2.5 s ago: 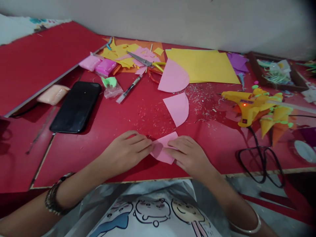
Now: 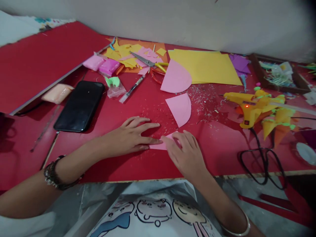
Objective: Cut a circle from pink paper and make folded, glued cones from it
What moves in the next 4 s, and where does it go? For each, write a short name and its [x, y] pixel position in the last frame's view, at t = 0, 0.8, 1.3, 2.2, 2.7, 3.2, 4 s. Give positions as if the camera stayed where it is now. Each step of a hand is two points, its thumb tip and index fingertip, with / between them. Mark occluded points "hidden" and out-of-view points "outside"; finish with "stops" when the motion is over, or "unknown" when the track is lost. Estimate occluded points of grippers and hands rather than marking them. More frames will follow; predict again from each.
folded pink paper cone: [165, 142] [168, 143] [168, 143] [167, 144] [167, 144] [167, 144] [172, 137]
pink paper quarter circle: [180, 109] [180, 109] [180, 109] [181, 106] [182, 103] [143, 107] [135, 108]
left hand: [147, 145]/[160, 141] [147, 145]/[162, 139] [149, 147]/[169, 135] [178, 112]/[174, 95] [178, 102]/[177, 98] [136, 97]/[137, 98] [167, 144]/[174, 142]
right hand: [168, 147]/[162, 139] [190, 159]/[178, 153] [227, 142]/[222, 136] [237, 116]/[246, 111] stops

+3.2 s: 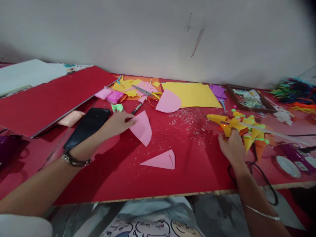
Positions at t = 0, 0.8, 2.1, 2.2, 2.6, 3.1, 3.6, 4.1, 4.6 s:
folded pink paper cone: [162, 161] [167, 154] [164, 170] [166, 172] [163, 157] [165, 153] [163, 150] stops
pink paper quarter circle: [142, 128] [133, 128] stops
yellow hot glue gun: [228, 124] [228, 123] [227, 123] [227, 123] [227, 123] [235, 123] [187, 149] [176, 152] [175, 152]
left hand: [136, 120]/[137, 121] [162, 161]/[168, 159] [161, 180]/[171, 160] [161, 181]/[170, 157] [160, 164]/[168, 150] [159, 158]/[169, 151] [157, 153]/[166, 145] unknown
right hand: [221, 135]/[228, 129] [222, 135]/[229, 128] [223, 134]/[230, 128] [223, 134]/[230, 128] [223, 134]/[229, 128] [231, 134]/[234, 130] [186, 162]/[199, 155] [185, 162]/[189, 153] [187, 162]/[190, 159]

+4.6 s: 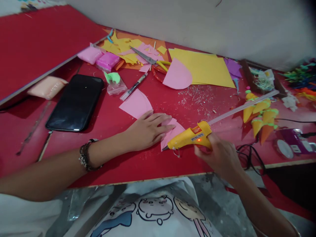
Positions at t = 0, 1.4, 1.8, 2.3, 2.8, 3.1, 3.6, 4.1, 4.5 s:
folded pink paper cone: [171, 132] [171, 133] [171, 133] [171, 131] [171, 131] [170, 131] [167, 130] stops
yellow hot glue gun: [194, 136] [218, 127] [233, 122] [254, 117] stops
left hand: [165, 134]/[175, 127] [166, 134]/[175, 127] [165, 133]/[173, 122] [162, 128]/[170, 122] [162, 127]/[168, 119] [156, 123]/[168, 120] [154, 122]/[166, 117] [149, 124]/[162, 119] [151, 123]/[162, 117]
right hand: [198, 145]/[201, 142] [218, 137]/[224, 133] [225, 131]/[236, 127] [243, 127]/[250, 130] unknown

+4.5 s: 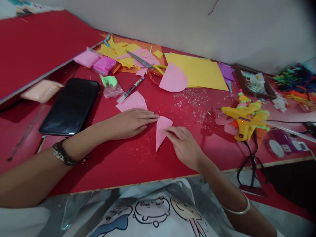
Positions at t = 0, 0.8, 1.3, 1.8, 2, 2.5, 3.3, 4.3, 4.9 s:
right hand: [175, 140]/[162, 131] [174, 145]/[158, 139] [175, 151]/[160, 143] [175, 155]/[158, 149] [176, 162]/[161, 158] [176, 152]/[171, 147] [171, 147]/[162, 145] [169, 154]/[171, 155] [163, 151]/[159, 130]

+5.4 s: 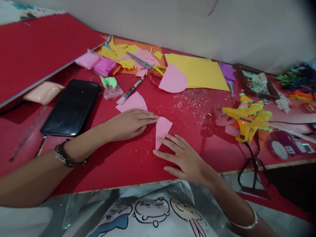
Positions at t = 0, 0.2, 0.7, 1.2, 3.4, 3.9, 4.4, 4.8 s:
folded pink paper cone: [162, 131] [162, 131] [163, 131] [162, 131] hidden [147, 92] [136, 90] [139, 90]
left hand: [146, 126]/[159, 121] [146, 126]/[158, 121] [146, 125]/[158, 121] [158, 128]/[156, 107] unknown
right hand: [165, 167]/[154, 153] [168, 170]/[157, 161] [177, 150]/[181, 153] [179, 127]/[181, 127] unknown

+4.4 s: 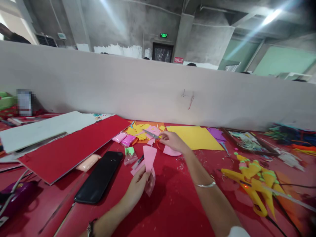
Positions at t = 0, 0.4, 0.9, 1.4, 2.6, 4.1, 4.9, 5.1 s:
folded pink paper cone: [149, 160] [151, 160] [152, 161] [154, 162] [149, 127] [162, 142] [165, 147] [164, 149]
pink paper semicircle: [172, 151] [172, 151] [178, 141] [173, 142] [171, 153] stops
scissors with red and yellow handles: [157, 138] [157, 137] [158, 137] [168, 121] [185, 159] [182, 164] stops
right hand: [161, 143]/[159, 141] [159, 142]/[161, 140] [159, 141]/[161, 139] [168, 127]/[167, 128] [185, 183]/[179, 161] [184, 176]/[184, 180] [183, 177]/[180, 180] [183, 178]/[183, 185]

